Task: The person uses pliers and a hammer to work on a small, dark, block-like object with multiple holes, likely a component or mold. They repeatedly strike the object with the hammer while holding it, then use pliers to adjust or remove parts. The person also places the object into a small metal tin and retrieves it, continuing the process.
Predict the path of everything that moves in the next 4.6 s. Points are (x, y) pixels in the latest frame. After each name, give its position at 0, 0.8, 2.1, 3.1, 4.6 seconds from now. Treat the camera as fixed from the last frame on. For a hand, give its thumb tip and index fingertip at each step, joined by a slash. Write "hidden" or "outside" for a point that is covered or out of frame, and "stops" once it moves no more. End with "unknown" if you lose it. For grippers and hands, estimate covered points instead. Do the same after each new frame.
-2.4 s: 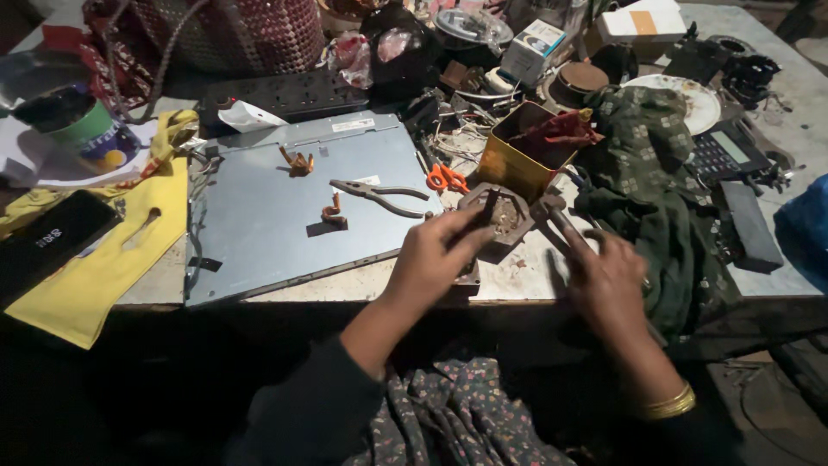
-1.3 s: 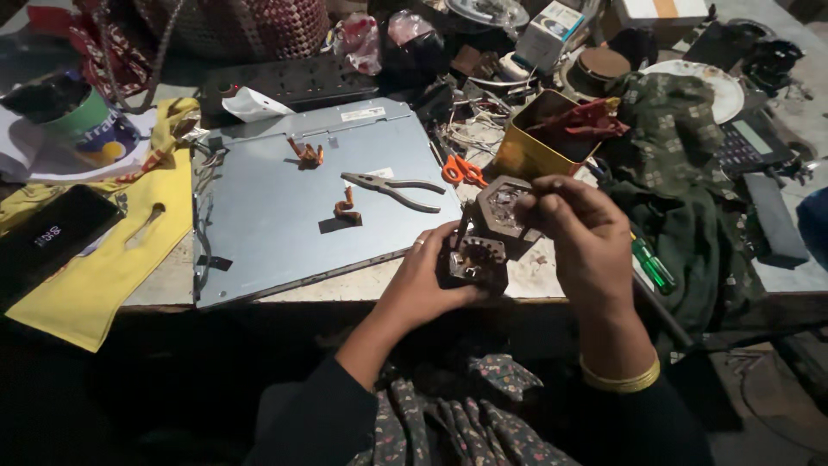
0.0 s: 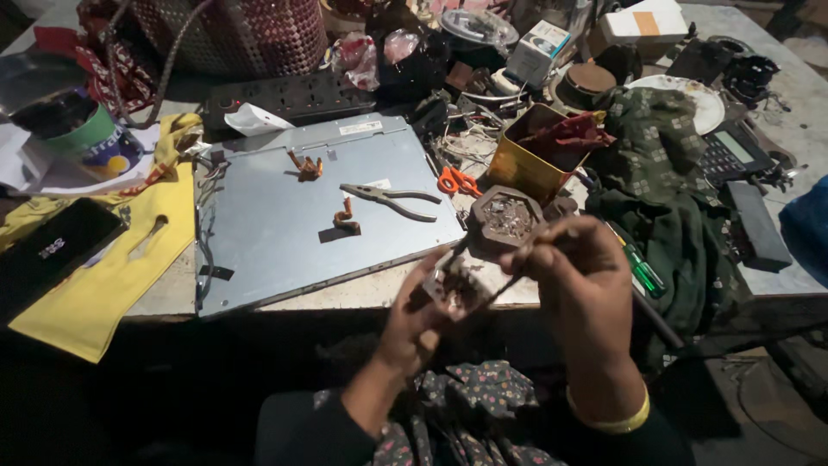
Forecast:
brown motor stator block with copper windings: (458, 290) (419, 436) (398, 397) (437, 383) (382, 359)
dark flat metal chisel: (458, 250) (475, 405) (472, 372) (496, 337) hidden
thin metal rod: (507, 286) hidden (491, 441) hidden (422, 313)
left hand: (447, 305)/(446, 246) (431, 450)/(443, 407) (435, 455)/(406, 342) (453, 372)/(451, 343) (372, 323)/(398, 325)
right hand: (545, 251)/(550, 237) (562, 463)/(540, 435) (561, 452)/(562, 453) (569, 375)/(528, 338) (670, 347)/(631, 297)

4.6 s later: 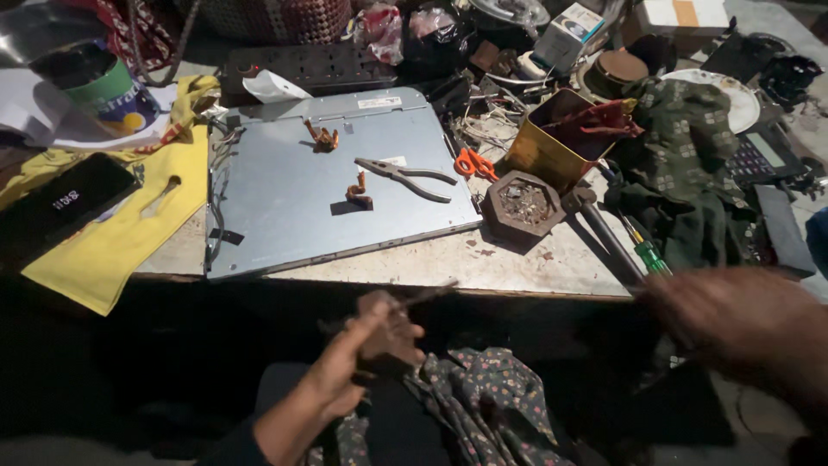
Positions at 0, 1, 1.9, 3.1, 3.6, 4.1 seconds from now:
brown motor stator block with copper windings: (387, 337) (506, 264) (514, 264) (521, 253) stops
dark flat metal chisel: hidden (601, 288) (575, 284) (485, 181) (490, 191) (503, 190)
thin metal rod: (430, 295) (516, 227) hidden hidden hidden hidden
left hand: (379, 300)/(404, 305) (513, 289)/(476, 234) (509, 284)/(505, 231) (488, 208)/(492, 177) (493, 216)/(495, 187) (503, 213)/(501, 179)
right hand: (679, 349)/(642, 297) (586, 325)/(578, 305) (620, 305)/(599, 277) (424, 412)/(403, 383) (509, 365)/(499, 369) (617, 292)/(629, 266)

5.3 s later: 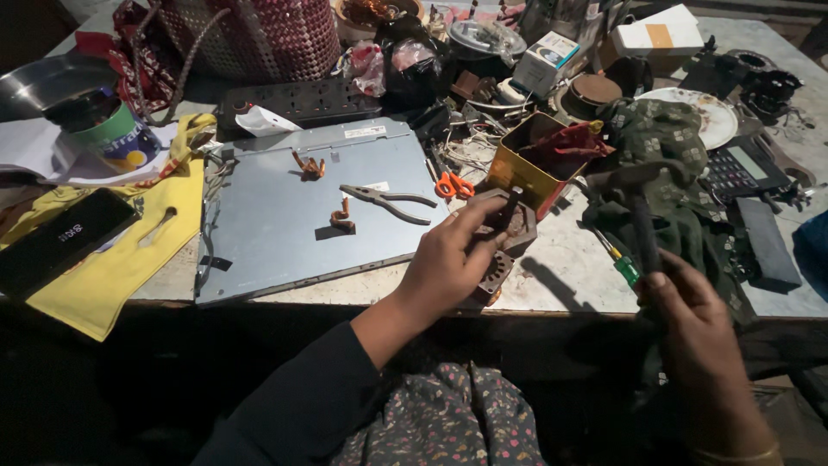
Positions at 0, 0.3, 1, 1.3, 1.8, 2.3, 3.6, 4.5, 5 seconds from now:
metal-handled hammer: (644, 236) (680, 241) outside (704, 162) (785, 105) (716, 154) (700, 164) (795, 110) outside
dark flat metal chisel: (507, 212) (511, 213) (517, 212) (518, 214) (506, 209) (511, 209) (495, 215) (484, 218) (485, 216)
left hand: (495, 239)/(500, 200) (496, 239)/(503, 201) (492, 239)/(506, 206) (499, 236)/(508, 206) (483, 236)/(495, 206) (486, 239)/(499, 209) (479, 238)/(489, 210) (479, 235)/(481, 211) (473, 235)/(480, 211)
right hand: (659, 279)/(653, 258) (666, 284)/(681, 247) (732, 269)/(785, 185) (700, 264)/(722, 177) (713, 239)/(752, 144) (720, 260)/(750, 172) (701, 239)/(713, 155) (750, 241)/(759, 184) (774, 234)/(817, 146)

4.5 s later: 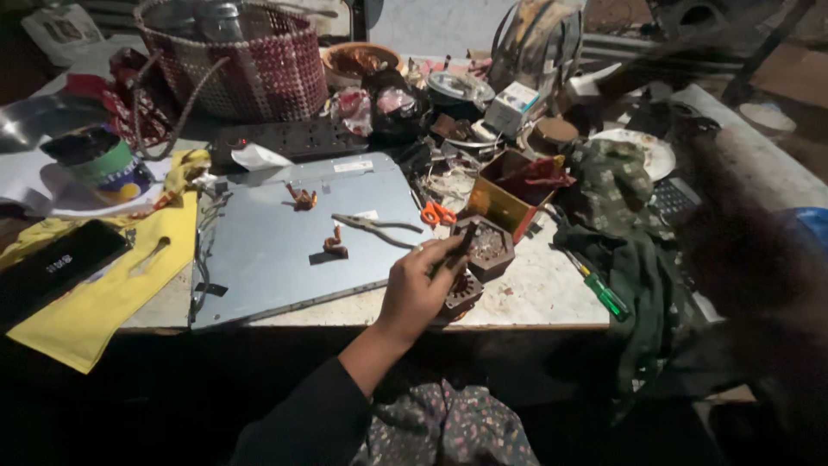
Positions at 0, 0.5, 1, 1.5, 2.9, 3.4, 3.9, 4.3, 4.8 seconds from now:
brown motor stator block with copper windings: (461, 291) (461, 291) (461, 291) (461, 291) (440, 295) (432, 333) (414, 372) (398, 386) (387, 391)
metal-handled hammer: (705, 149) (802, 157) (794, 147) (614, 209) (564, 299) stops
dark flat metal chisel: (463, 245) (464, 243) (463, 241) (461, 241) hidden hidden (484, 370) (482, 383) (457, 390)
thin metal rod: hidden hidden hidden hidden hidden hidden (491, 398) (496, 409) (490, 436)
left hand: (459, 260)/(460, 238) (454, 261)/(459, 238) (455, 261)/(457, 239) (457, 259)/(454, 237) (459, 340)/(407, 268) (461, 375)/(428, 295) (451, 435)/(429, 361) (440, 452)/(424, 371) (426, 458)/(404, 361)
right hand: (687, 256)/(689, 209) (702, 248)/(725, 177) (621, 293)/(638, 207) (579, 301)/(548, 213) (470, 305)/(440, 265) (553, 352)/(528, 327) (568, 431)/(532, 383) (595, 440)/(564, 404) (529, 460)/(530, 449)

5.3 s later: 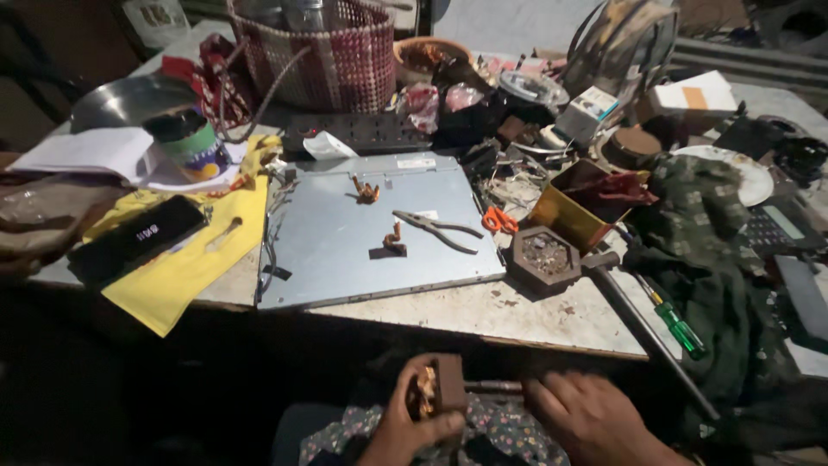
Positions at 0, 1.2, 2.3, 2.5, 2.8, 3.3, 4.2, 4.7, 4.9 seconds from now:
brown motor stator block with copper windings: (440, 390) (410, 380) (414, 405) (418, 411) (438, 460) outside (429, 419) (423, 400) (410, 390)
dark flat metal chisel: (495, 387) (482, 427) (479, 430) (478, 433) (491, 461) outside (529, 380) (571, 311) (571, 311)
thin metal rod: hidden hidden (455, 410) (460, 418) (491, 449) outside (444, 364) (419, 342) (382, 344)
left hand: (458, 416)/(439, 359) (379, 374)/(409, 347) (438, 450)/(406, 361) (439, 451)/(402, 362) outside/(434, 398) outside/(437, 448) (396, 385)/(433, 402) (378, 380)/(422, 381) (374, 387)/(408, 375)
right hand: (547, 424)/(539, 388) (549, 451)/(543, 414) (533, 461)/(519, 425) (521, 458)/(507, 425) outside/(530, 457) outside (583, 315)/(564, 284) outside (463, 455)/(457, 431)

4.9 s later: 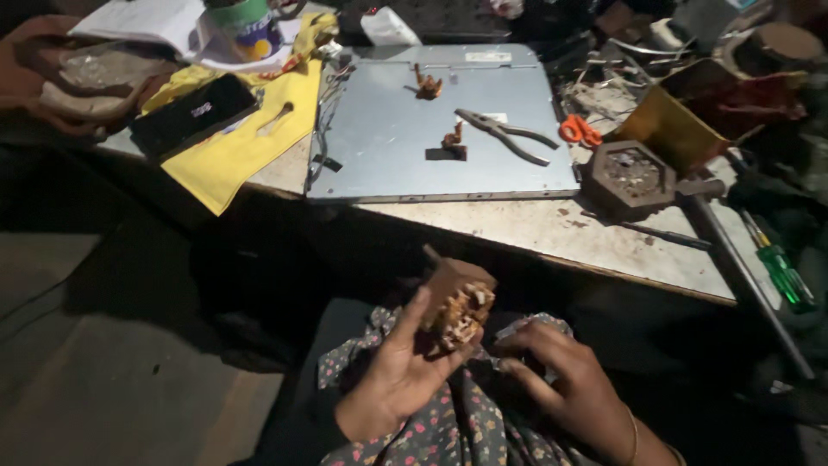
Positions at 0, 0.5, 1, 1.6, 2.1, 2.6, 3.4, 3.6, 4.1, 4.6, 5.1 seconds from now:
brown motor stator block with copper windings: (457, 303) (417, 313) (410, 312) (399, 295) (382, 283) (379, 265) (382, 280) (382, 286) (390, 284) (371, 291) (371, 330)
long-nose pliers: (502, 132) (502, 132) (502, 132) (502, 132) (496, 123) (510, 113) (479, 335) (462, 359) (458, 355) (451, 383) (446, 366)
thin metal rod: (432, 254) hidden hidden hidden hidden (310, 273) hidden hidden hidden hidden (288, 353)
left hand: (421, 294)/(455, 289) (391, 314)/(419, 295) (361, 280)/(418, 278) (357, 272)/(385, 271) (325, 262)/(392, 266) (416, 291)/(361, 233) (326, 267)/(380, 252) (318, 268)/(383, 264) (351, 281)/(391, 260) (367, 318)/(375, 264) (411, 426)/(415, 334)
right hand: (505, 370)/(502, 347) (694, 288)/(700, 276) (779, 291)/(797, 274) (557, 180)/(543, 151) (511, 95)/(485, 68) (531, 99)/(532, 78) (487, 353)/(469, 342) (460, 390)/(446, 368) (462, 384)/(439, 369) (513, 385)/(438, 398) (452, 396)/(431, 361)

